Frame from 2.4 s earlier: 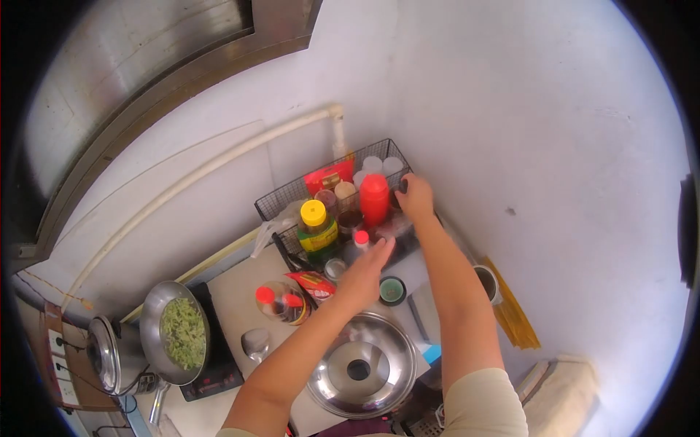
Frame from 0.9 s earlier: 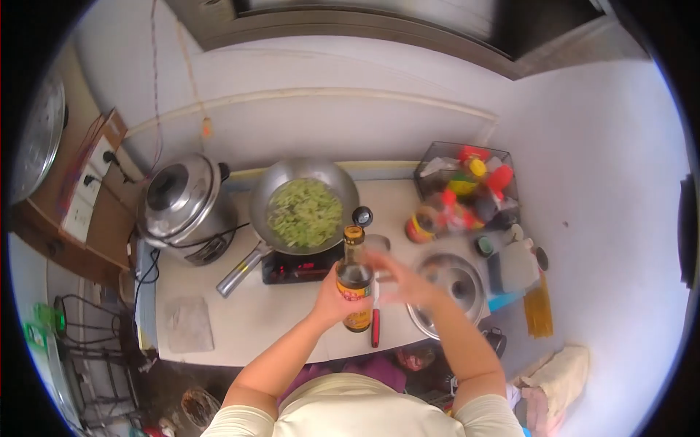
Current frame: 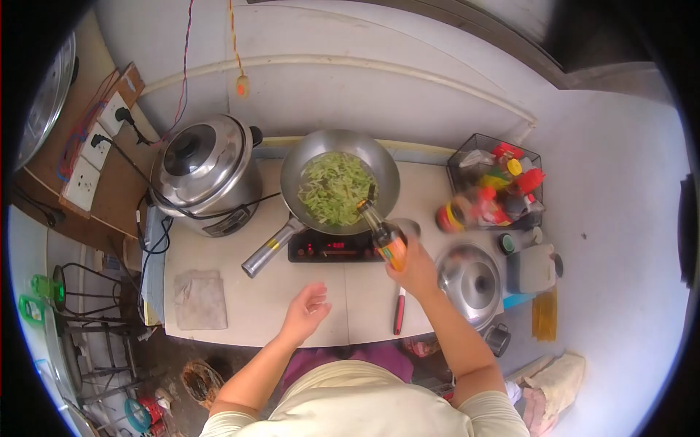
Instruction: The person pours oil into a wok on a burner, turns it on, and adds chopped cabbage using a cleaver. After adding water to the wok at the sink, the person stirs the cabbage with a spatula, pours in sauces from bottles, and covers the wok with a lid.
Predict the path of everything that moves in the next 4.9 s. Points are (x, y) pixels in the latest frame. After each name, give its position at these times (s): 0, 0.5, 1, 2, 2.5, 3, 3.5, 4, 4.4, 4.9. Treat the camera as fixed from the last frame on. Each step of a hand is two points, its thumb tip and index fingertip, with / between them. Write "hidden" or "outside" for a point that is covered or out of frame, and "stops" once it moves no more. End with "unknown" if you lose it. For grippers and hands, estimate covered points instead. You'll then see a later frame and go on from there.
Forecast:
dark sauce bottle with orange label: (388, 240) (388, 235) (386, 229) (384, 216) (387, 210) (386, 209) (398, 239) (389, 280) (408, 274) (454, 215)
left hand: (329, 306)/(323, 285) (323, 301)/(321, 284) (321, 294)/(320, 279) (317, 291)/(316, 274) (319, 292)/(318, 274) (319, 289)/(321, 273) (349, 262)/(345, 234) (395, 246)/(407, 223) (434, 250)/(435, 226) (485, 198)/(477, 196)
right hand: (389, 266)/(410, 234) (392, 256)/(409, 224) (391, 249)/(406, 217) (391, 236)/(403, 201) (393, 232)/(406, 197) (391, 233)/(406, 197) (388, 258)/(407, 222) (400, 297)/(405, 257) (420, 288)/(427, 251) (454, 245)/(480, 218)

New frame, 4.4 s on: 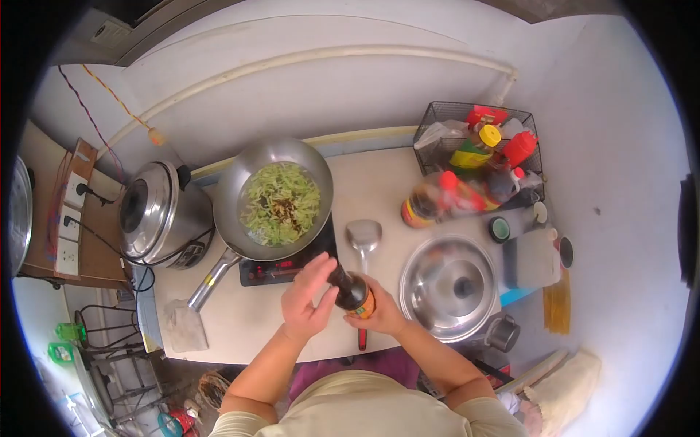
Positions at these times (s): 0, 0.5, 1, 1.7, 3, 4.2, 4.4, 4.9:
dark sauce bottle with orange label: (352, 293) (389, 223) (399, 167) stops
metal spatula with red handle: (364, 268) (364, 268) (364, 268) (364, 268) (307, 271) (305, 243) (300, 262) (306, 254)
left hand: (333, 288)/(325, 261) (414, 201)/(401, 202) (421, 145)/(410, 144) (411, 223)/(403, 191) (211, 296)/(201, 273) (214, 298)/(204, 277) (213, 298)/(203, 278) (237, 312)/(238, 297)
right hand: (347, 319)/(355, 274) (392, 262)/(427, 221) (423, 292)/(441, 267) (404, 294)/(421, 268) (349, 321)/(333, 298) (317, 282)/(313, 261) (322, 305)/(319, 282) (326, 321)/(327, 297)

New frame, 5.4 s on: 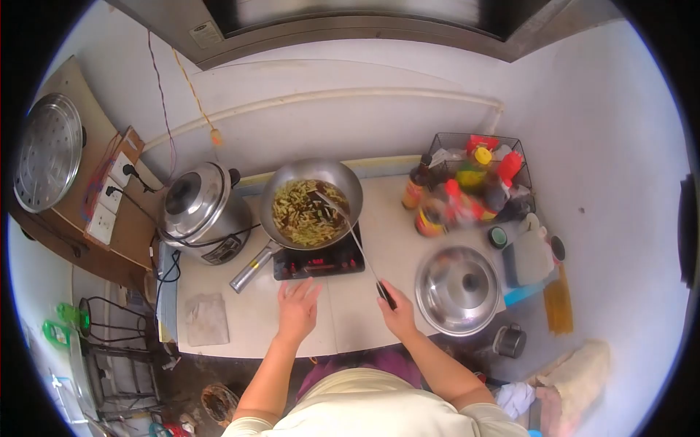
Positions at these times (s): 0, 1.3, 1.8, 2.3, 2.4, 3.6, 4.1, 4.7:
metal spatula with red handle: (362, 251) (400, 278) stops
steel wok lid with black knob: (457, 288) (457, 288) (460, 289) (410, 277) (375, 256) (313, 203) stops
left hand: (313, 302)/(319, 287) (364, 317)/(375, 303) (400, 314)/(415, 303) (351, 290)/(363, 272) (316, 283)/(323, 265) (268, 284)/(269, 267) (373, 390)/(399, 378) outside
right hand: (381, 300)/(385, 279) (447, 291)/(461, 277) (470, 284)/(480, 273) (426, 272)/(435, 254) (387, 247)/(394, 227) (274, 258)/(280, 234) (386, 382)/(403, 368) outside

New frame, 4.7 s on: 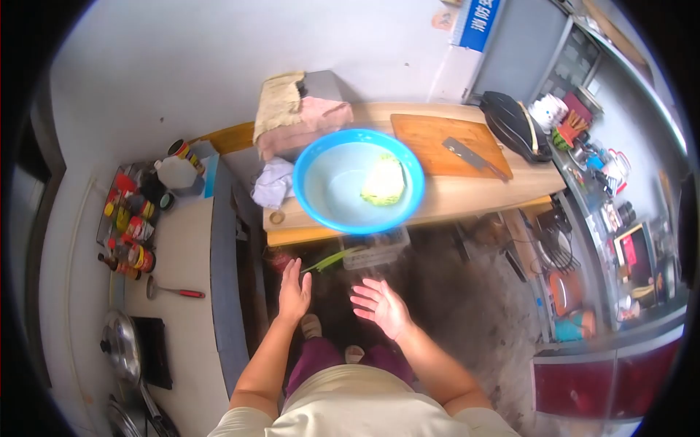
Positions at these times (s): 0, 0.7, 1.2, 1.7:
blue plastic colander with cabbage: (359, 181) (358, 184) (390, 164) (307, 75)
left hand: (307, 275)/(295, 260) (327, 212)/(330, 212) (360, 208)/(361, 202) (298, 95)/(300, 98)
right hand: (385, 280)/(363, 280) (381, 222)/(384, 220) (426, 209)/(424, 209) (401, 168)/(398, 158)

